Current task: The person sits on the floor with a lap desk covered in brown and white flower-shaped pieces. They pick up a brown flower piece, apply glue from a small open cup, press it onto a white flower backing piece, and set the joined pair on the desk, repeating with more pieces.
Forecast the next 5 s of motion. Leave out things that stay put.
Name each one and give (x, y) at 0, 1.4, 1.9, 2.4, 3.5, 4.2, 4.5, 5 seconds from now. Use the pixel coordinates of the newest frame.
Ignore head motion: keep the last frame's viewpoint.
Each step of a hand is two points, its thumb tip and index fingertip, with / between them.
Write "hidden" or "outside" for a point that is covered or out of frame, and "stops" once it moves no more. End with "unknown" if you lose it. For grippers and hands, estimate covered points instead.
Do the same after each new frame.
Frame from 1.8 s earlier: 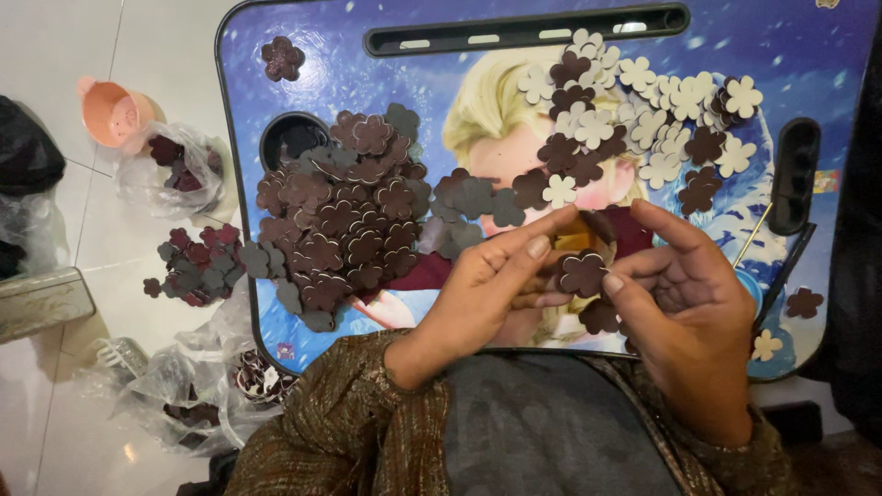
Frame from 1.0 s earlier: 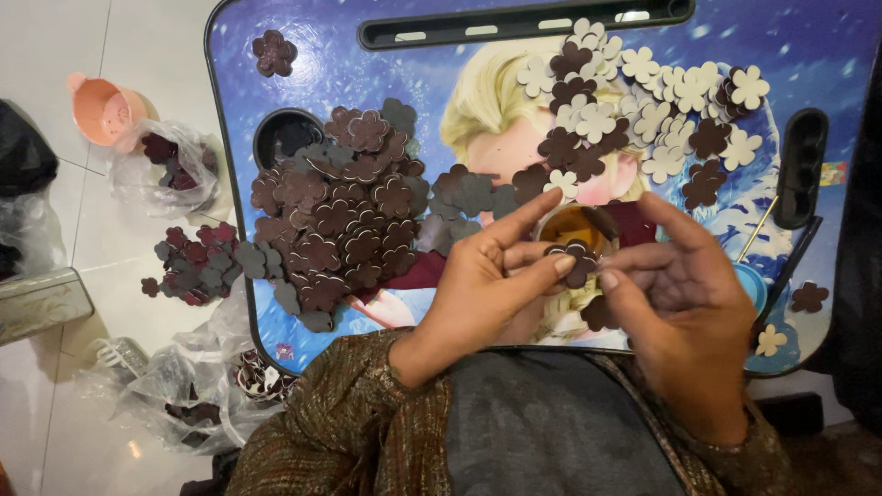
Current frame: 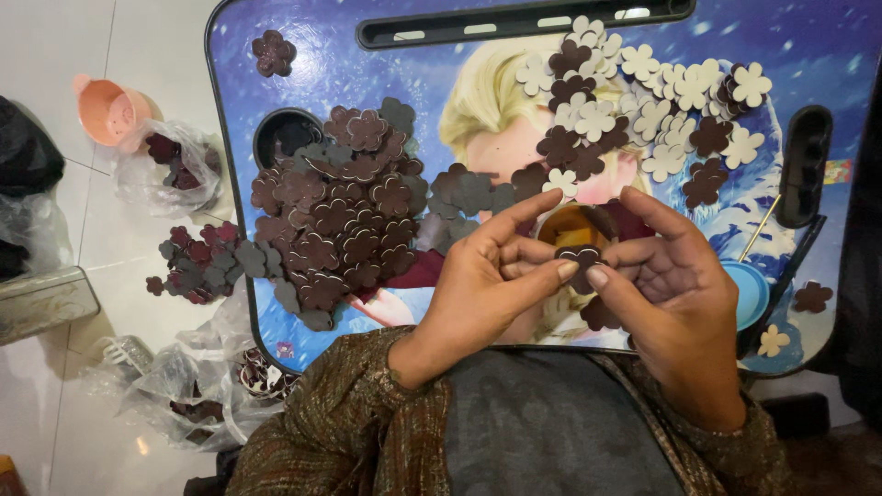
brown flower pair with grey back: (579, 266) (593, 275) (548, 241) (441, 121) stops
white flower backing piece: hidden hidden hidden hidden (616, 234) (641, 271) (591, 240) (499, 235)
left hand: (563, 272)/(554, 196) (572, 286)/(563, 198) (527, 256)/(522, 192) (402, 190)/(368, 137) (569, 228)/(568, 164) (628, 279)/(654, 208) (567, 247)/(578, 224) (482, 238)/(487, 224)
right hand: (597, 274)/(629, 194) (608, 278)/(639, 198) (636, 254)/(681, 170) (677, 151)/(745, 70) (649, 241)/(718, 143) (666, 279)/(762, 194) (789, 260)/outside (549, 281)/(578, 232)

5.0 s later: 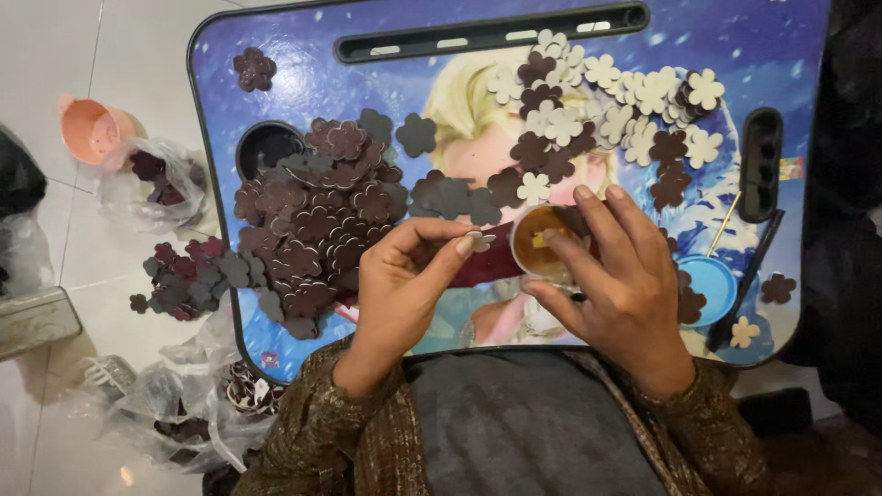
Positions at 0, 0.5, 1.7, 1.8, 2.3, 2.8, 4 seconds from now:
white flower backing piece: (478, 241) (490, 237) (546, 271) (544, 272) (543, 273) (539, 269) (551, 315)
left hand: (462, 244)/(467, 231) (469, 239)/(473, 199) (523, 267)/(528, 208) (523, 268)/(530, 209) (521, 266)/(521, 209) (516, 263)/(516, 208) (503, 327)/(518, 311)
right hand: (529, 284)/(554, 236) (539, 298)/(567, 253) (578, 289)/(548, 271) (580, 283)/(554, 267) (619, 299)/(599, 284) (587, 294)/(563, 285) (585, 330)/(624, 267)

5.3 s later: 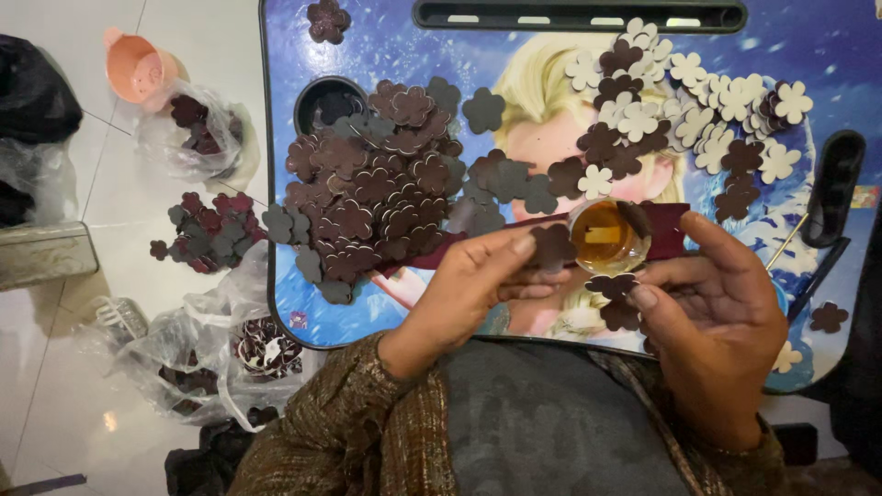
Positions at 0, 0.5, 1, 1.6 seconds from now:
white flower backing piece: (612, 287) (593, 281) hidden hidden
dark brown flower piece: (551, 247) (591, 275) (592, 276) (580, 263)
left hand: (521, 244)/(553, 233) (560, 264)/(595, 265) (545, 250)/(589, 264) (567, 267)/(584, 257)
right hand: (643, 291)/(693, 217) (624, 283)/(670, 206) (622, 275)/(670, 202) (624, 271)/(672, 201)

